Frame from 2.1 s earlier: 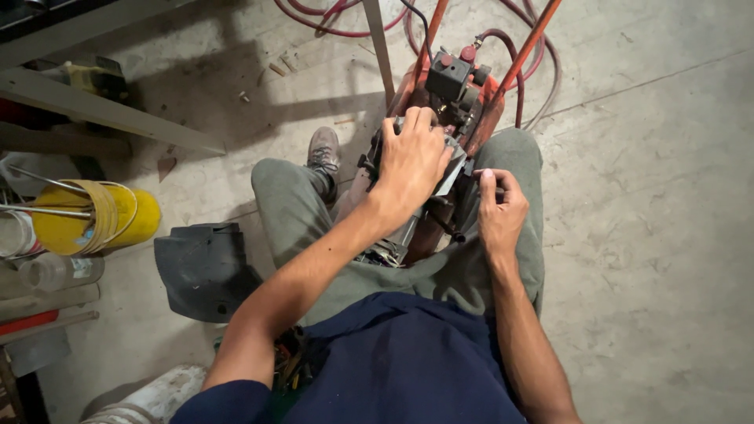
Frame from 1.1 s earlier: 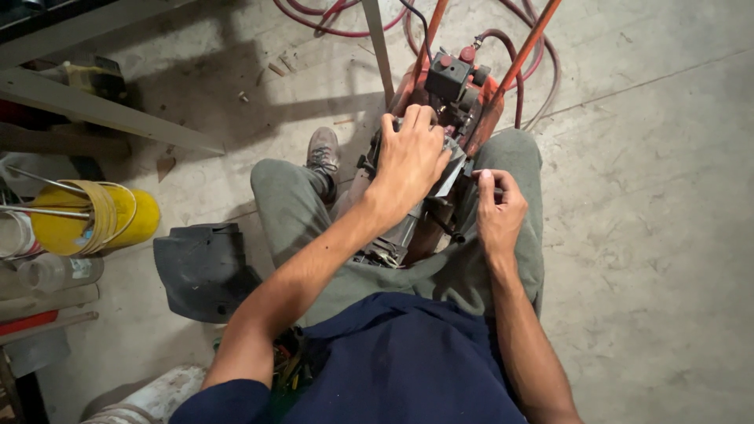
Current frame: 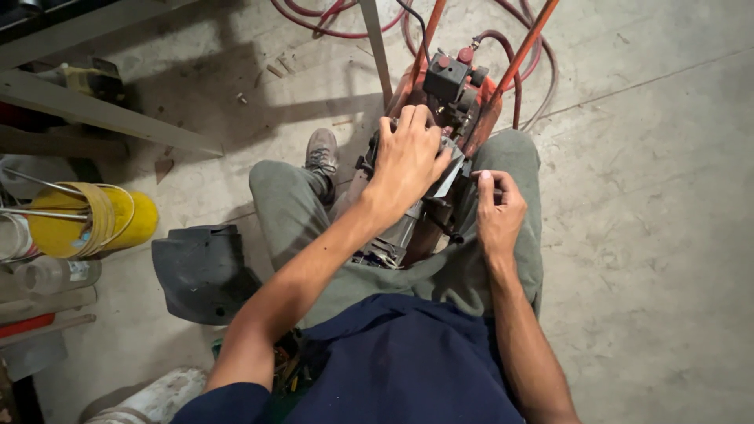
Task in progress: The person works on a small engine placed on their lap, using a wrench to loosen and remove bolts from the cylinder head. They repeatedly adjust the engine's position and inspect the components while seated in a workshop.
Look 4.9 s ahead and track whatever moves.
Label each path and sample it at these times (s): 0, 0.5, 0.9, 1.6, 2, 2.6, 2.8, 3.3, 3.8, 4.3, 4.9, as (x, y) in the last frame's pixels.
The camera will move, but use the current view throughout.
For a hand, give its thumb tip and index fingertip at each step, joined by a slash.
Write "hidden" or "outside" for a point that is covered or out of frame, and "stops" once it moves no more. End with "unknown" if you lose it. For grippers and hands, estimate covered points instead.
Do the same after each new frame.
finned metal cylinder head: (425, 155) (426, 156) (427, 156) (425, 156) (425, 155) (425, 155) (425, 154) (406, 156) (406, 156) (415, 149) (411, 151)
left hand: (445, 153)/(431, 145) (445, 154)/(434, 141) (442, 154)/(436, 141) (439, 158)/(434, 142) (440, 155)/(433, 141) (441, 158)/(439, 137) (436, 164)/(442, 139) (377, 159)/(376, 145) (393, 172)/(393, 164) (412, 209)/(415, 153) (404, 208)/(408, 153)
right hand: (486, 175)/(476, 178) (487, 175)/(476, 179) (486, 175)/(478, 179) (486, 176)/(476, 178) (485, 174)/(476, 178) (485, 174)/(479, 172) (466, 172)/(468, 146) (483, 157)/(481, 144) (434, 173)/(449, 162) (428, 212)/(434, 172) (421, 218)/(439, 177)

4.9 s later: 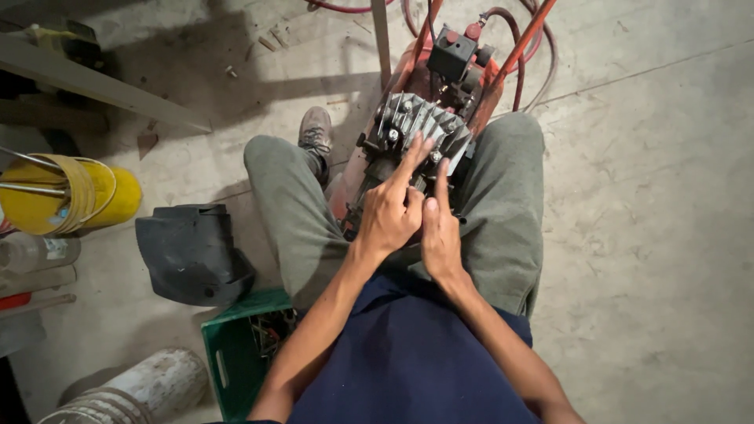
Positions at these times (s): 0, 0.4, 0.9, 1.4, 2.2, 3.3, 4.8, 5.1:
left hand: (412, 190)/(420, 132) (408, 191)/(415, 131) (404, 188)/(422, 138) (404, 184)/(421, 129) (403, 186)/(425, 142) (455, 130)/(448, 120) (456, 124)/(443, 114) (452, 129)/(447, 116)
right hand: (430, 201)/(448, 159) (425, 201)/(445, 159) (431, 196)/(446, 157) (434, 202)/(448, 162) (438, 189)/(448, 151) (487, 141)/(487, 134) (485, 143)/(482, 139) (484, 142)/(482, 138)

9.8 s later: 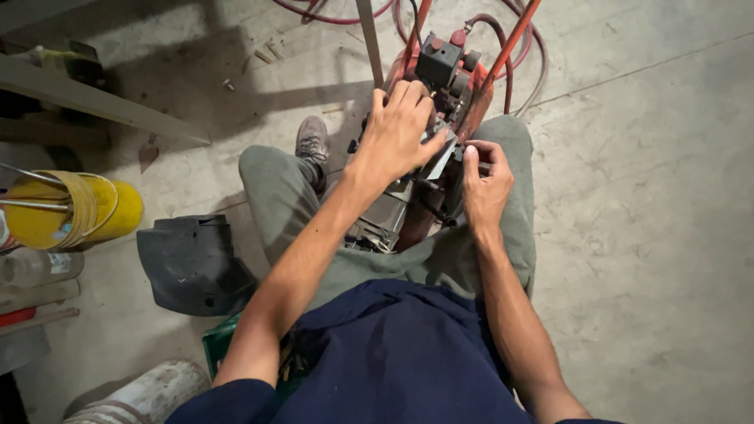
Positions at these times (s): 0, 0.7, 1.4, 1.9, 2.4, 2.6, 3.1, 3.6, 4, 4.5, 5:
finned metal cylinder head: (418, 133) (418, 134) (417, 133) (399, 133) (397, 132) (401, 133) (403, 132) (401, 130) stops
left hand: (443, 131)/(424, 120) (444, 132)/(425, 122) (443, 129)/(426, 119) (409, 115)/(411, 92) (408, 113)/(411, 92) (409, 117)/(412, 94) (408, 116)/(414, 96) (407, 114)/(411, 94) stops
right hand: (471, 147)/(468, 144) (472, 148)/(468, 144) (472, 146)/(474, 139) (435, 126)/(439, 113) (432, 121)/(438, 119) (441, 126)/(440, 108) (442, 127)/(442, 113) (445, 120)/(433, 111) (442, 124)/(432, 119) (434, 125)/(440, 110) (432, 121)/(434, 102)

